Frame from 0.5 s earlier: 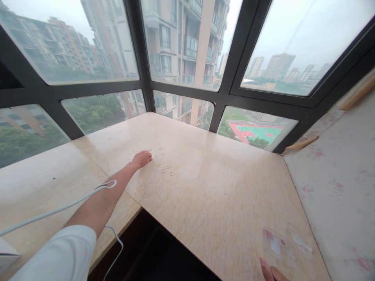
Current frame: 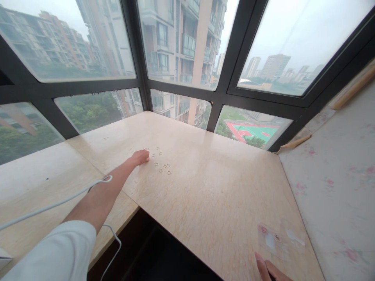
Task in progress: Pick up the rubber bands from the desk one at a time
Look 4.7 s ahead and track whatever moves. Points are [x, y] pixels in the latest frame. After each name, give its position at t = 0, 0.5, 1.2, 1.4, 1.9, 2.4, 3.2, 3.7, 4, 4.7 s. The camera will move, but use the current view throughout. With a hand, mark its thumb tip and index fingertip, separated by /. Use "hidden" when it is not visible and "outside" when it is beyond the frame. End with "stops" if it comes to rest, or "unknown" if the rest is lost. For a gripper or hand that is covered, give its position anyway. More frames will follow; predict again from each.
rubber band: [148, 160] [159, 162] [226, 184] [263, 211] [297, 240] hidden hidden hidden hidden hidden
left hand: [147, 159]/[147, 160] [157, 160]/[157, 160] [216, 180]/[212, 182] [247, 203]/[243, 203] [279, 232]/[279, 234] [269, 213]/[270, 217] [201, 202]/[201, 203] [195, 203]/[195, 208] [195, 199]/[195, 203] [194, 198]/[196, 201]

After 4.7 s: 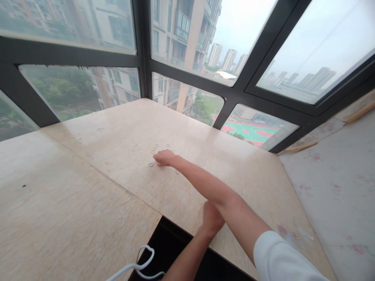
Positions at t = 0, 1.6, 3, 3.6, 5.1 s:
dark rubber band: [154, 158] [216, 186] [318, 242] hidden hidden
left hand: [225, 204]/[225, 207] [221, 198]/[221, 200] [227, 194]/[223, 195] [226, 194]/[223, 196] [177, 173]/[176, 173]
right hand: [158, 163]/[158, 163] [219, 187]/[216, 188] [320, 241]/[316, 243] [324, 248]/[314, 245] [321, 270]/[293, 260]

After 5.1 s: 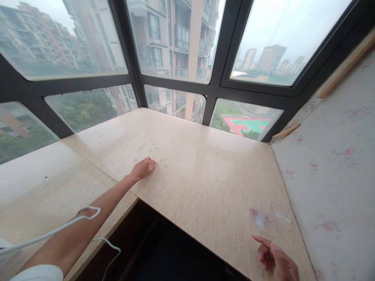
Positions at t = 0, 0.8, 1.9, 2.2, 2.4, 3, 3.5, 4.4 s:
green rubber band: hidden [156, 165] [155, 161] [165, 161] [181, 166] [256, 210] hidden hidden
left hand: [155, 165]/[156, 166] [155, 166]/[158, 166] [154, 161]/[153, 162] [164, 160]/[163, 161] [180, 165]/[180, 166] [255, 210]/[257, 212] [251, 208]/[255, 208] [210, 194]/[214, 197]
right hand: [272, 244]/[255, 238] [271, 239]/[257, 237] [268, 237]/[256, 238] [267, 236]/[255, 238] [267, 237]/[256, 238] [270, 234]/[256, 236] [270, 234]/[256, 236] [182, 176]/[181, 174]

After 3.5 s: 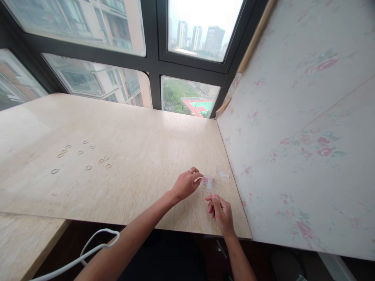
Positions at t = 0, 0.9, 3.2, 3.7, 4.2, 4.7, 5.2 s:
tan rubber band: [109, 166] [109, 166] [134, 168] [196, 180] [210, 185] hidden hidden
left hand: [200, 180]/[204, 178] [165, 181]/[170, 182] [162, 179]/[163, 173] [162, 176]/[166, 175] [162, 176]/[166, 175] [162, 177]/[166, 176] [115, 159]/[119, 157]
right hand: [213, 195]/[206, 201] [120, 175]/[121, 173] [132, 176]/[128, 174] [194, 179]/[198, 182] [210, 186]/[210, 186] [206, 199]/[205, 198] [206, 200]/[205, 197]

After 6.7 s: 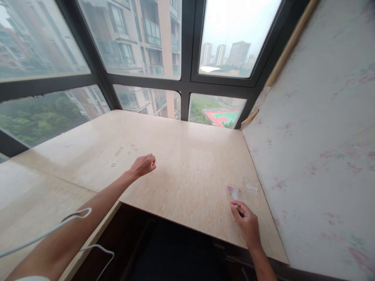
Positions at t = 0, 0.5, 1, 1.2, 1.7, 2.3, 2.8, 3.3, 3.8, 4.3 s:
yellowish rubber band: [155, 165] [216, 182] [233, 193] hidden hidden hidden hidden hidden hidden hidden
yellow rubber band: [119, 151] [119, 151] [119, 151] [119, 151] [119, 151] hidden hidden [118, 158] [140, 154] [214, 180]
left hand: [154, 163]/[153, 164] [213, 183]/[216, 183] [232, 192]/[236, 191] [231, 193]/[235, 190] [202, 177]/[206, 173] [121, 156]/[124, 154] [115, 156]/[117, 156] [117, 157]/[117, 159] [138, 154]/[139, 154] [210, 181]/[212, 181]

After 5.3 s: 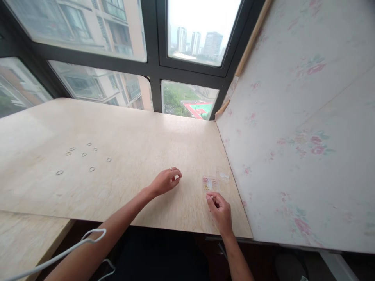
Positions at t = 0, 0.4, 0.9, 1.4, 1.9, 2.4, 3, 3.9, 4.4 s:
yellow rubber band: [69, 154] [69, 154] [69, 154] [69, 154] [66, 159] [107, 166] [191, 192] [209, 194] hidden
left hand: [178, 179]/[182, 179] [142, 180]/[147, 176] [133, 181]/[132, 184] [135, 178]/[135, 180] [134, 177]/[135, 180] [132, 174]/[133, 176] [132, 175]/[133, 173] [135, 175]/[136, 173] [112, 169]/[115, 166]
right hand: [208, 197]/[207, 196] [173, 185]/[174, 185] [74, 160]/[72, 156] [68, 157]/[68, 159] [74, 165]/[73, 166] [111, 164]/[110, 163] [192, 184]/[192, 192] [209, 199]/[206, 196] [202, 211]/[201, 206]

